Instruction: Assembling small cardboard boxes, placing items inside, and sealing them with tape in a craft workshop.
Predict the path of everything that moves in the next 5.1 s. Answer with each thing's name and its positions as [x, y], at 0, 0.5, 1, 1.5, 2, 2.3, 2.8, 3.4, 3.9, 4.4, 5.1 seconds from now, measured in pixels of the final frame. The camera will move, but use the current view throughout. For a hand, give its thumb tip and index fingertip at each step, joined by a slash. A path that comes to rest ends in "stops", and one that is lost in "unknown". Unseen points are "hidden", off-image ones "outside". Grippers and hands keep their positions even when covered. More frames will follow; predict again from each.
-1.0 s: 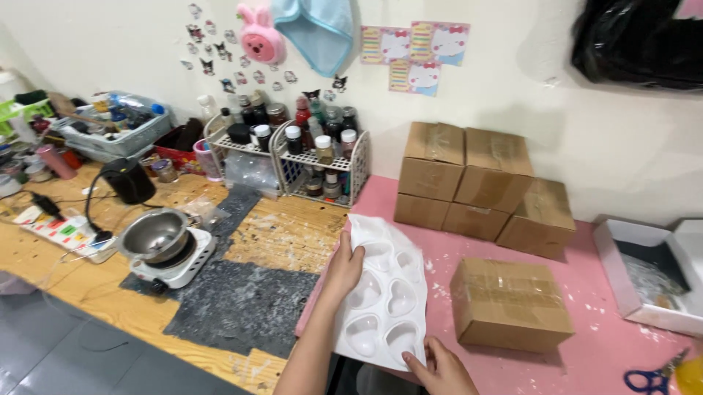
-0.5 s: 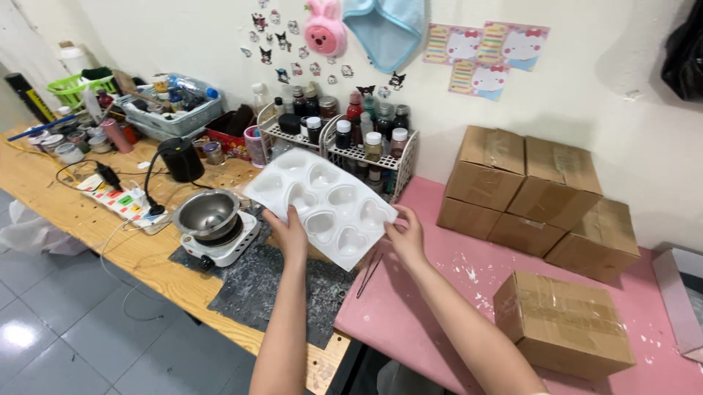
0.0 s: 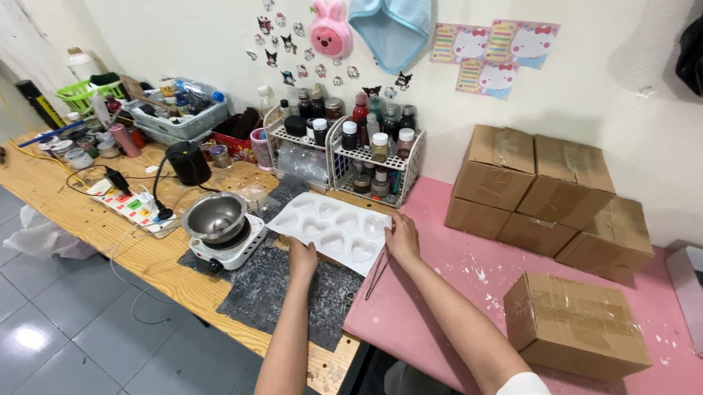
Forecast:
taped cardboard box: [574, 325] [574, 325] [585, 336] [625, 347] [625, 347] [625, 347] [619, 380] [598, 393] outside [664, 264] [653, 266]
stack of taped cardboard boxes: [538, 202] [538, 202] [538, 202] [538, 202] [535, 219] [535, 245] [521, 245] stops
left hand: [312, 242]/[297, 235] [433, 285]/[427, 261] [524, 299]/[528, 288] [457, 193]/[441, 185] [440, 212]/[441, 204] [436, 233]/[448, 228] [432, 231]/[431, 214] [435, 230]/[440, 214] [438, 229]/[437, 214] [443, 229]/[440, 214] [430, 228]/[429, 207]
right hand: [386, 229]/[389, 213] [504, 327]/[521, 290] [613, 387]/[633, 372] [684, 255]/[671, 247] [642, 283]/[639, 269] [665, 329]/[656, 312] outside/[629, 382] outside [669, 297]/outside [611, 285]/outside outside

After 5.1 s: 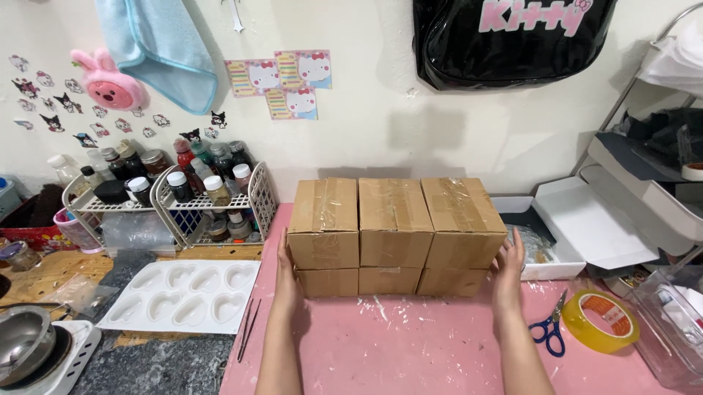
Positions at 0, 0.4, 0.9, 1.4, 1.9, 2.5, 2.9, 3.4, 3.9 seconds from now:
taped cardboard box: [462, 221] [484, 233] [479, 239] [479, 239] [479, 239] [485, 243] stops
stack of taped cardboard boxes: [373, 239] [386, 252] [379, 257] [379, 257] [379, 257] [387, 258] stops
blue-handled scissors: [551, 326] [551, 326] [563, 314] [548, 320] [601, 298] [614, 321] stops
left hand: [284, 254]/[284, 230] [297, 260]/[309, 245] [290, 296]/[296, 268] [304, 307]/[305, 284] [302, 301]/[307, 281] [300, 284]/[306, 269] [299, 294]/[299, 280] [372, 349]/[365, 359] [380, 363]/[377, 353]
right hand: [497, 245]/[518, 228] [527, 263]/[503, 252] [531, 305]/[544, 295] [528, 343]/[547, 319] [594, 312]/[600, 290] [524, 282]/[512, 272] [519, 288]/[508, 276] [433, 361]/[438, 374] [491, 363]/[485, 348]

